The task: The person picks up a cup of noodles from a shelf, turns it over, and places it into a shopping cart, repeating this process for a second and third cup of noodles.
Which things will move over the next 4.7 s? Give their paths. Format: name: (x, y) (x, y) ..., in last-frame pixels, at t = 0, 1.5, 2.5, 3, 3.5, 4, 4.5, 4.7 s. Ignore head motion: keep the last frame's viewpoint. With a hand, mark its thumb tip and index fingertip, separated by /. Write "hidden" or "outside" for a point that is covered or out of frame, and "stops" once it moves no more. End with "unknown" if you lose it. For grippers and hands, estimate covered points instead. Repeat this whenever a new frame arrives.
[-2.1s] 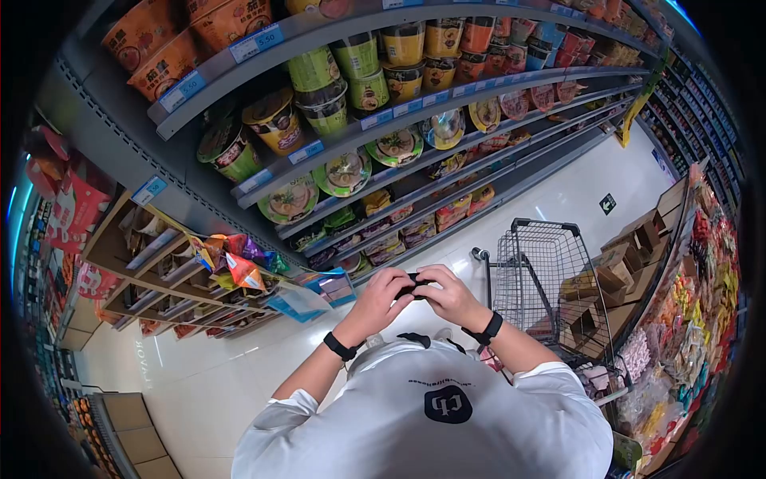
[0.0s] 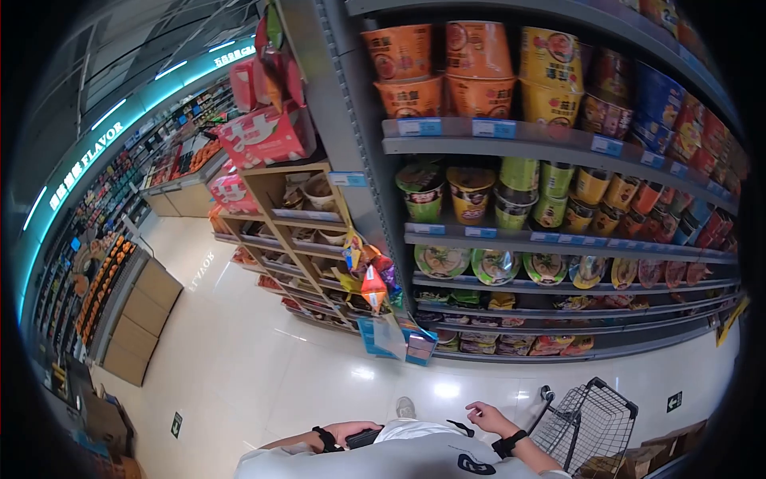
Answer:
left hand: (359, 453)/(380, 429) (390, 424)/(388, 420) (394, 432)/(388, 427) (369, 422)/(368, 418) (363, 414)/(364, 410) (376, 396)/(377, 393) (377, 407)/(378, 405) (375, 399)/(376, 398)
right hand: (469, 415)/(468, 409) (472, 401)/(473, 395) (488, 407)/(488, 400) (445, 406)/(447, 399) (475, 347)/(477, 339) (495, 342)/(495, 335) (508, 336)/(508, 330) (509, 313)/(508, 306)

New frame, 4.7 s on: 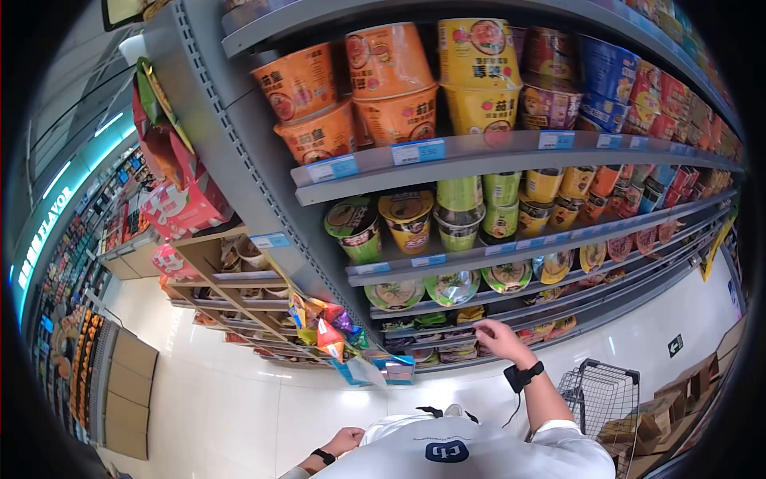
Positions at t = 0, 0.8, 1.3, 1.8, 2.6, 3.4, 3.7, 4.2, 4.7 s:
orange noodle cup: (297, 85) (297, 85) (297, 85) (297, 78) (321, 256) (420, 369) (468, 398) (494, 409) (497, 400)
left hand: (365, 440)/(366, 438) (306, 424)/(313, 427) (278, 305)/(281, 280) (290, 92)/(260, 91) (323, 308)/(288, 242) (391, 386)/(401, 349) (453, 420)/(437, 376) (471, 432)/(462, 393) (461, 418)/(454, 377)
right hand: (478, 335)/(476, 326) (446, 239)/(437, 227) (349, 146)/(348, 126) (304, 95)/(331, 81) (312, 321)/(361, 218) (454, 385)/(455, 354) (478, 420)/(502, 384) (500, 438)/(527, 399) (499, 429)/(530, 390)

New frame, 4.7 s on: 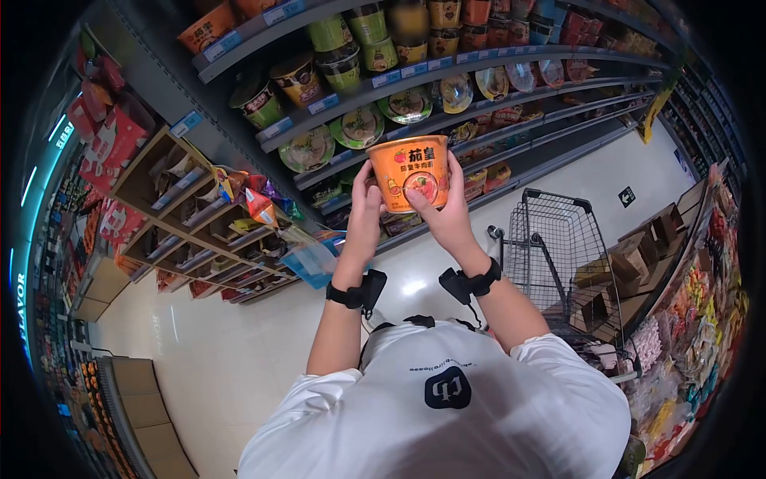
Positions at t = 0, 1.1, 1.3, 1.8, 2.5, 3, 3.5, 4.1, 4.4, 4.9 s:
orange noodle cup: (410, 174) (447, 155) (463, 135) (540, 180) (615, 196) (616, 241) (602, 270) (572, 293) (569, 303) (568, 300)
wire shopping cart: (560, 263) (560, 263) (560, 263) (560, 263) (560, 263) (560, 263) (560, 263) (560, 263) (560, 263) (595, 281)
left hand: (374, 184)/(361, 166) (429, 152)/(417, 138) (452, 134)/(444, 118) (514, 198)/(537, 153) (614, 185)/(605, 176) (624, 221)/(603, 231) (606, 261)/(604, 267) (563, 286)/(565, 280) (563, 294)/(569, 291) (558, 243)/(557, 243)
right hand: (419, 190)/(439, 155) (452, 165)/(474, 148) (477, 145)/(500, 137) (528, 205)/(561, 199) (635, 214)/(618, 216) (628, 255)/(610, 247) (605, 284)/(592, 275) (571, 295)/(570, 305) (559, 306)/(562, 319) (546, 281)/(545, 281)

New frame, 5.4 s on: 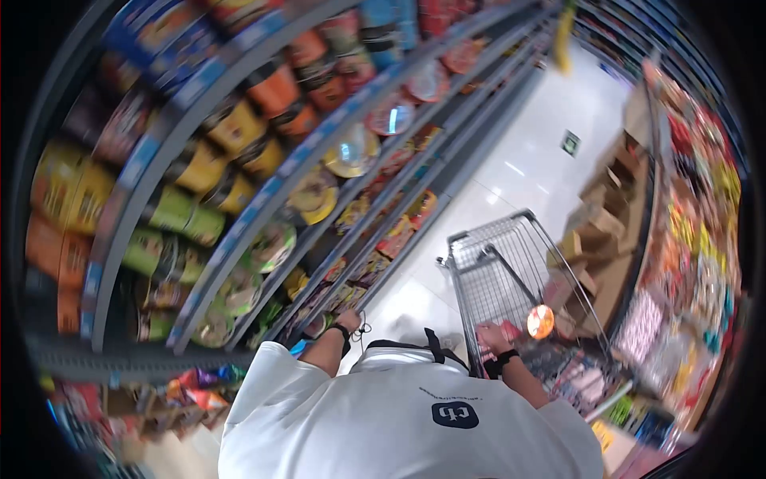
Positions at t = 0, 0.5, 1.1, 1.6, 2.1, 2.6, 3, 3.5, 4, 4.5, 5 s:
orange noodle cup: (43, 243) (43, 243) (43, 243) (44, 244) (34, 261) (106, 333) (183, 328) (210, 335) (225, 336) (220, 328) (220, 328)
wire shopping cart: (527, 305) (480, 297) (452, 357) stops
left hand: (359, 317)/(357, 317) (330, 415)/(332, 419) (159, 383)/(155, 378) (39, 280)/(47, 277) unknown
right hand: (475, 329)/(475, 325) (411, 293)/(415, 280) (164, 268)/(145, 251) (43, 282)/(32, 244) unknown

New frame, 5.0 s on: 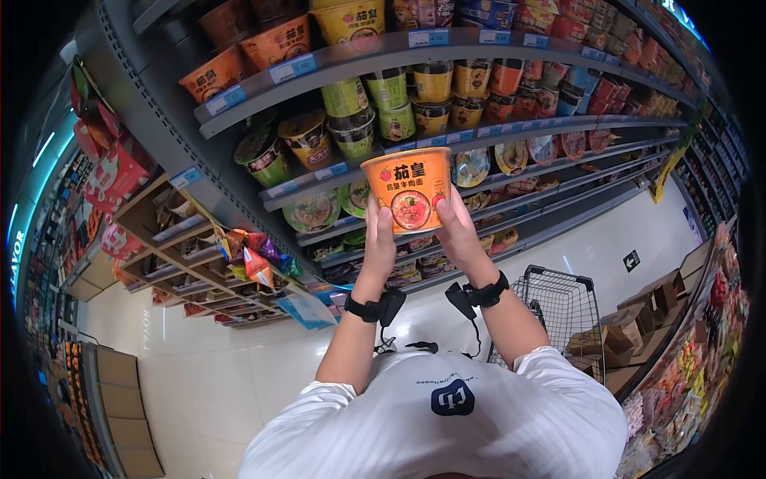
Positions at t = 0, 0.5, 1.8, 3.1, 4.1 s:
orange noodle cup: (409, 189) (417, 194) (454, 207) (541, 229) (616, 328)
left hand: (384, 204)/(379, 182) (386, 205)/(396, 189) (453, 237)/(417, 189) (523, 203)/(526, 210) (624, 310)/(621, 309)
right hand: (439, 199)/(430, 175) (452, 199)/(446, 175) (468, 238)/(494, 181) (559, 239)/(569, 244) (619, 339)/(619, 353)

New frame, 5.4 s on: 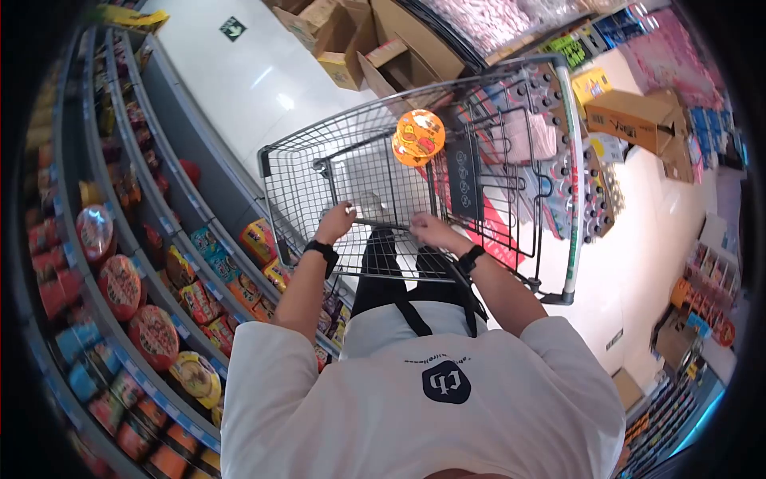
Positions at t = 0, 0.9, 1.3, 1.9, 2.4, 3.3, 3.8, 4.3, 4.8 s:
wire shopping cart: (425, 180) (350, 264) (319, 305) (242, 313) (225, 233) outside stops
left hand: (354, 211)/(349, 207) (408, 372)/(415, 373) (382, 381)/(389, 378) (391, 377)/(398, 374) (374, 379)/(379, 372) outside outside outside unknown
right hand: (410, 230)/(412, 221) (406, 264)/(402, 255) (383, 259)/(384, 253) (311, 241)/(313, 236) (289, 224)/(297, 212) (166, 320)/(156, 317) outside unknown

